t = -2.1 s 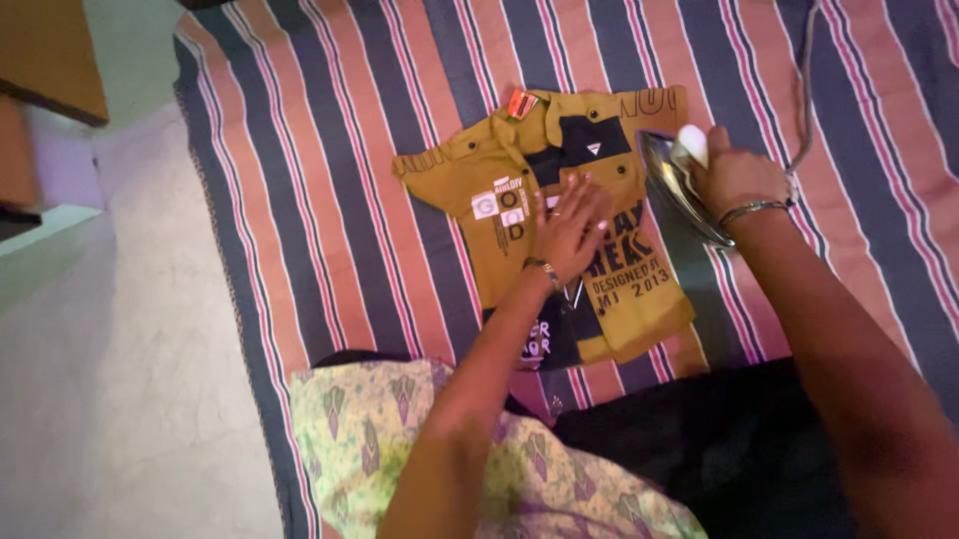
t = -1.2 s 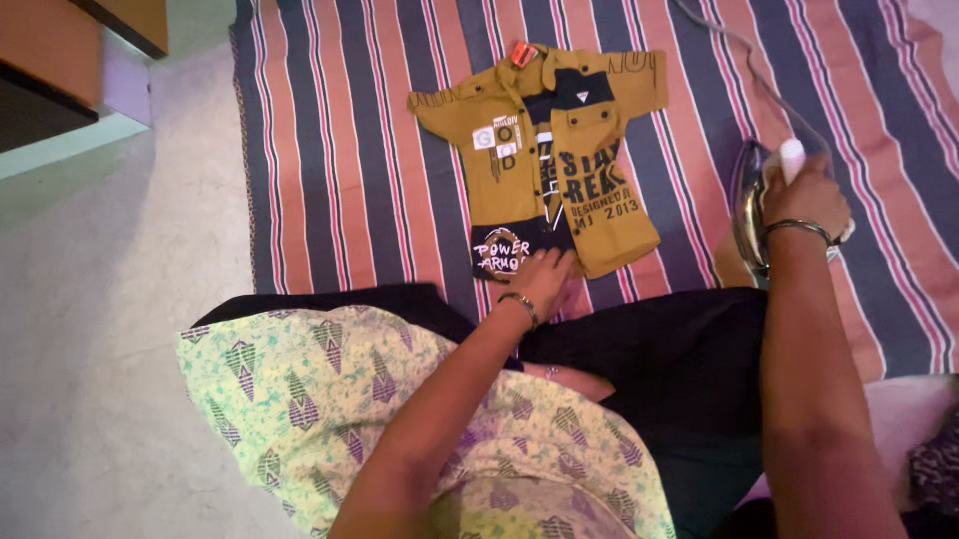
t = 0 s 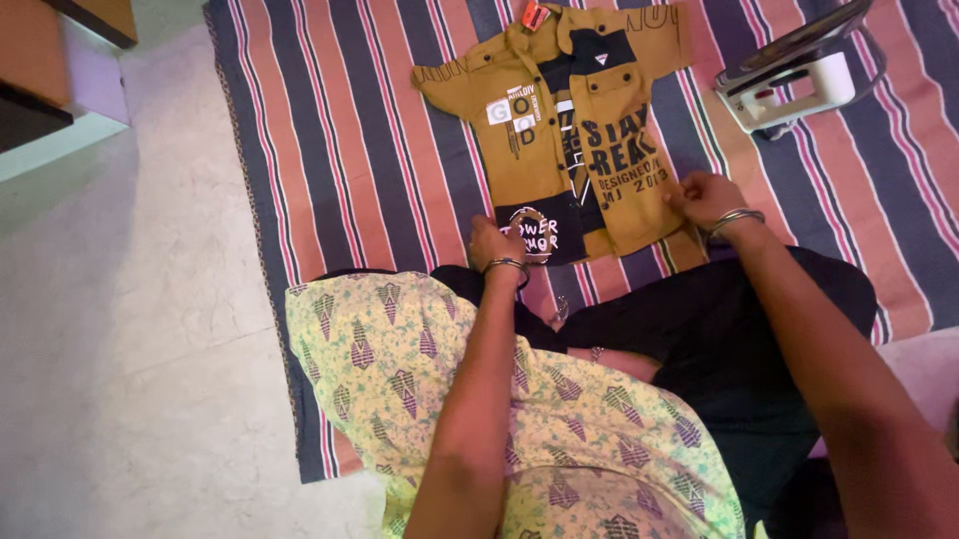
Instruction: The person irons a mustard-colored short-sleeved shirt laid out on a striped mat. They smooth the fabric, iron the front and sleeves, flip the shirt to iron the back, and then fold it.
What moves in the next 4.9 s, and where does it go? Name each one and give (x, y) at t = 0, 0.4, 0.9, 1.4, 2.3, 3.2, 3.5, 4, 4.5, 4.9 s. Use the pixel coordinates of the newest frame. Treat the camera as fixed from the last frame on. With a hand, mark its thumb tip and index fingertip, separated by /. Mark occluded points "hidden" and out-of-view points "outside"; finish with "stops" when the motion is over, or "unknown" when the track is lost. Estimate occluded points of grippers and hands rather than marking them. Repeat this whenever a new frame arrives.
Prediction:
white and chrome electric iron: (791, 75) (791, 75) (791, 75) (791, 75) (791, 75) (669, 145) (655, 120) (646, 153) (641, 153) (641, 143)
left hand: (513, 227)/(491, 222) (506, 231)/(483, 218) (614, 202)/(602, 206) (605, 147)/(587, 139) (577, 91)/(571, 71) (582, 154)/(550, 120) (580, 175)/(557, 148) (579, 175)/(580, 160) (577, 185)/(562, 169) (576, 193)/(565, 184)
right hand: (673, 196)/(688, 195) (689, 211)/(696, 215) (690, 199)/(693, 181) (650, 179)/(659, 134) (690, 109)/(702, 108) (652, 119)/(687, 114) (639, 92)/(674, 85) (624, 134)/(661, 125) (615, 140)/(652, 129) (617, 134)/(654, 119)

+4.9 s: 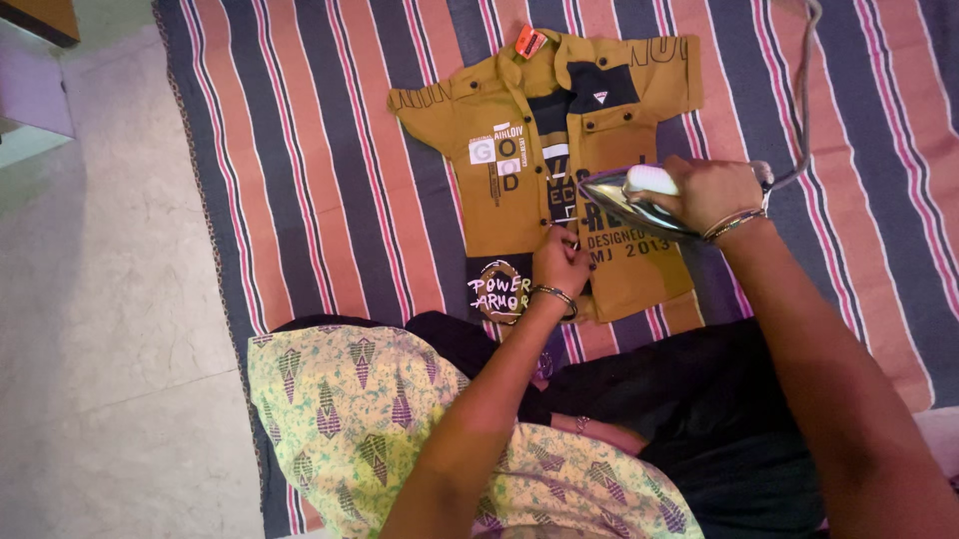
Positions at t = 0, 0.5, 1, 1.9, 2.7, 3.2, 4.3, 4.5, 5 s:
white and chrome electric iron: (659, 201) (655, 196) (658, 201) (652, 163) (723, 260) (713, 270) (683, 292) (711, 278) (748, 243)
left hand: (584, 251)/(572, 241) (594, 258)/(573, 245) (593, 252)/(595, 230) (587, 257)/(590, 227) (584, 260)/(608, 238) (597, 261)/(608, 247) (555, 343)/(580, 306) (544, 341)/(574, 311) (566, 341)/(594, 316)
right hand: (636, 199)/(677, 182) (630, 199)/(664, 174) (635, 203)/(669, 180) (627, 154)/(661, 132) (709, 295)/(706, 255) (702, 306)/(694, 267) (674, 343)/(662, 296) (706, 321)/(705, 274) (728, 252)/(760, 240)

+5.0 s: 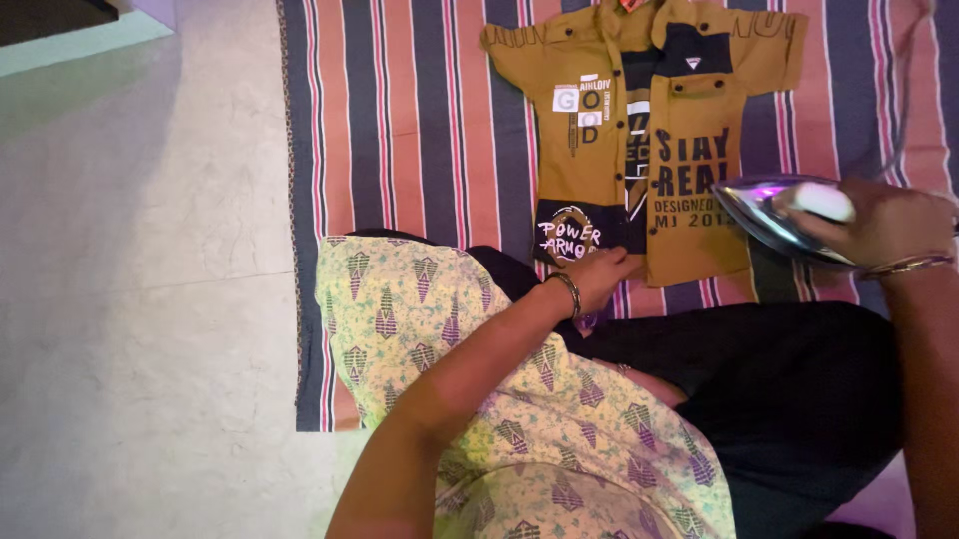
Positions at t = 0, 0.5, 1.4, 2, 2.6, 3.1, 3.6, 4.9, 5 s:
mustard short-sleeved shirt: (638, 141) (640, 133) (640, 133) (640, 133) (640, 133) (640, 133) (640, 133) (636, 121) (637, 120)
white and chrome electric iron: (809, 219) (589, 182) (557, 201) (575, 189) (590, 123) (586, 130) (586, 85) (566, 95) (577, 87)
left hand: (604, 285)/(637, 264) (510, 206)/(505, 188) (488, 161)/(487, 150) (508, 180)/(516, 168) (516, 223)/(535, 209) (511, 185)/(519, 183) (501, 68)/(496, 50) (499, 22)/(492, 27) (494, 25)/(486, 29)
right hand: (791, 219)/(825, 214) (596, 158)/(615, 167) (554, 173)/(582, 174) (571, 163)/(596, 171) (586, 89)/(614, 93) (580, 103)/(609, 106) (579, 47)/(606, 52) (560, 66)/(587, 68) (570, 55)/(598, 63)

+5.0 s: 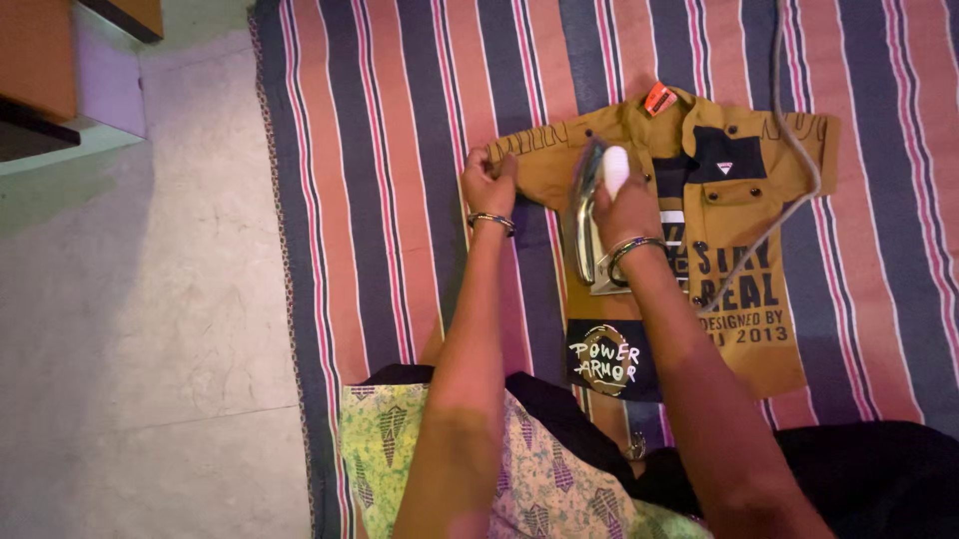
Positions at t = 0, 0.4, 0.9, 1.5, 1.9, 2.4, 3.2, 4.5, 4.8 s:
white and chrome electric iron: (608, 216) (625, 227) (623, 211) (624, 187) (623, 200) (616, 206) (679, 259) (553, 131) (560, 129)
left hand: (513, 155)/(504, 158) (544, 120)/(554, 94) (652, 82)/(656, 86) (576, 124)/(571, 116) (555, 111)/(551, 116) (559, 115)/(553, 121) (584, 210)/(593, 193) (611, 288)/(632, 269) (613, 284)/(634, 263)
right hand: (600, 186)/(629, 190) (618, 199)/(648, 193) (614, 190)/(643, 195) (617, 163)/(646, 158) (614, 176)/(645, 175) (608, 179)/(636, 179) (679, 237)/(706, 243) (565, 100)/(560, 105) (577, 94)/(571, 98)

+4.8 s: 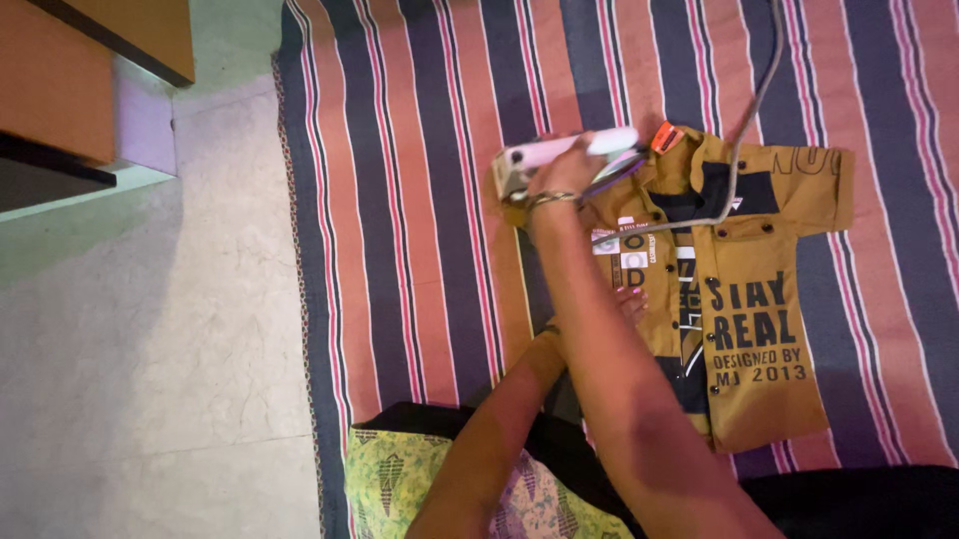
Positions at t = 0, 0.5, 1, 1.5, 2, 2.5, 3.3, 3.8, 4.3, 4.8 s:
mustard short-sleeved shirt: (688, 287) (688, 287) (688, 287) (688, 287) (688, 287) (687, 293) (688, 309) (675, 294) (684, 307) (695, 320)
white and chrome electric iron: (566, 168) (566, 176) outside outside outside outside stops
left hand: (625, 323)/(646, 302) (620, 330)/(643, 308) (626, 320)/(648, 301) (624, 320)/(639, 286) (616, 357)/(633, 311) (581, 370)/(573, 363) (570, 218)/(570, 210) (578, 165)/(583, 147) (646, 286)/(638, 234) (651, 264)/(638, 210)
right hand: (583, 133)/(577, 137) (587, 141)/(580, 147) (845, 180)/(846, 175) outside outside (748, 401)/(757, 387) (653, 406)/(649, 384) (605, 407)/(604, 355) (602, 447)/(590, 393) (624, 507)/(592, 449)

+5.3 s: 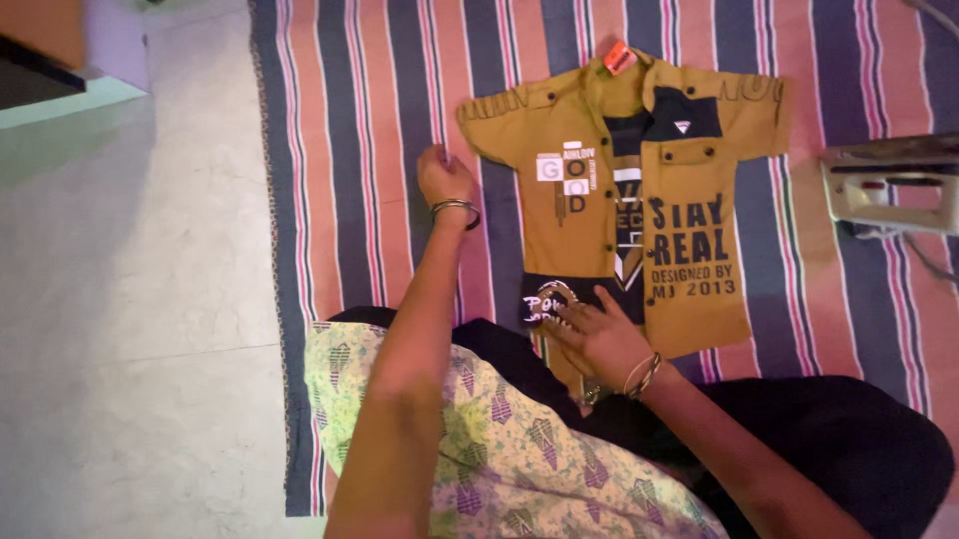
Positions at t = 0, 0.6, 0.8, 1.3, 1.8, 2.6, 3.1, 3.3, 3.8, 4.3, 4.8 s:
mustard short-sleeved shirt: (628, 204) (624, 201) (624, 196) (626, 187) (623, 188) (616, 182) (612, 182) (613, 182) (609, 179) (607, 177) (613, 182)
left hand: (451, 156)/(444, 146) (512, 130)/(501, 125) (545, 148)/(534, 133) (563, 164)/(560, 125) (558, 155)/(557, 133) (567, 151)/(570, 121) (558, 141)/(564, 138) (554, 141)/(563, 150) (541, 127)/(535, 118) (512, 115)/(513, 108) (463, 112)/(452, 89)
right hand: (561, 351)/(542, 319) (566, 279)/(557, 268) (587, 199)/(586, 186) (599, 154)/(607, 153) (588, 162)/(595, 157) (597, 158)/(597, 143) (589, 152)/(589, 146) (590, 153)/(588, 137) (595, 145)/(598, 126) (537, 175)/(557, 126) (538, 194)/(541, 165)

